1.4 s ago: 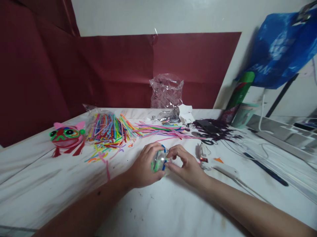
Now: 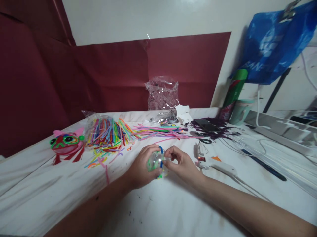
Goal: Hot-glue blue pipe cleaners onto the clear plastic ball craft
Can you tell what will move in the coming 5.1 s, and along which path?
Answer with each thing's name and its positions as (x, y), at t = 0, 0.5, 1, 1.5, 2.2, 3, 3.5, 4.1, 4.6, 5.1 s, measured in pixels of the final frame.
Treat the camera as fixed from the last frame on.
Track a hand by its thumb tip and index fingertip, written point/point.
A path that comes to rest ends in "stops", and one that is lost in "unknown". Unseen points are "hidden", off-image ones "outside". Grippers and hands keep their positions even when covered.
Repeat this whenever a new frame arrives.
clear plastic ball with blue and green pipe cleaners: (157, 162) (156, 163) (155, 163) (154, 161) (148, 153) (149, 156) (149, 156) (157, 159) stops
left hand: (161, 169)/(161, 152) (159, 165)/(158, 153) (157, 163)/(158, 152) (155, 159)/(154, 149) (138, 145)/(140, 139) (142, 145)/(142, 144) (141, 144)/(144, 145) (156, 162)/(155, 152) (151, 151)/(150, 156) (153, 157)/(148, 159)
right hand: (165, 161)/(166, 158) (165, 166)/(164, 162) (163, 165)/(163, 161) (160, 164)/(161, 153) (160, 167)/(160, 150) (161, 167)/(161, 152) (161, 168)/(160, 153) (159, 168)/(162, 149) stops

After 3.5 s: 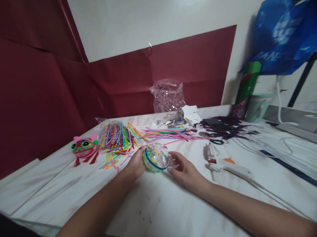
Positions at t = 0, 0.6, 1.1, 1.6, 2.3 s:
clear plastic ball with blue and green pipe cleaners: (156, 158) (164, 161) stops
left hand: (149, 147)/(151, 147) (163, 163)/(162, 154) (157, 153)/(157, 158) (160, 158)/(155, 161) (166, 169)/(160, 147)

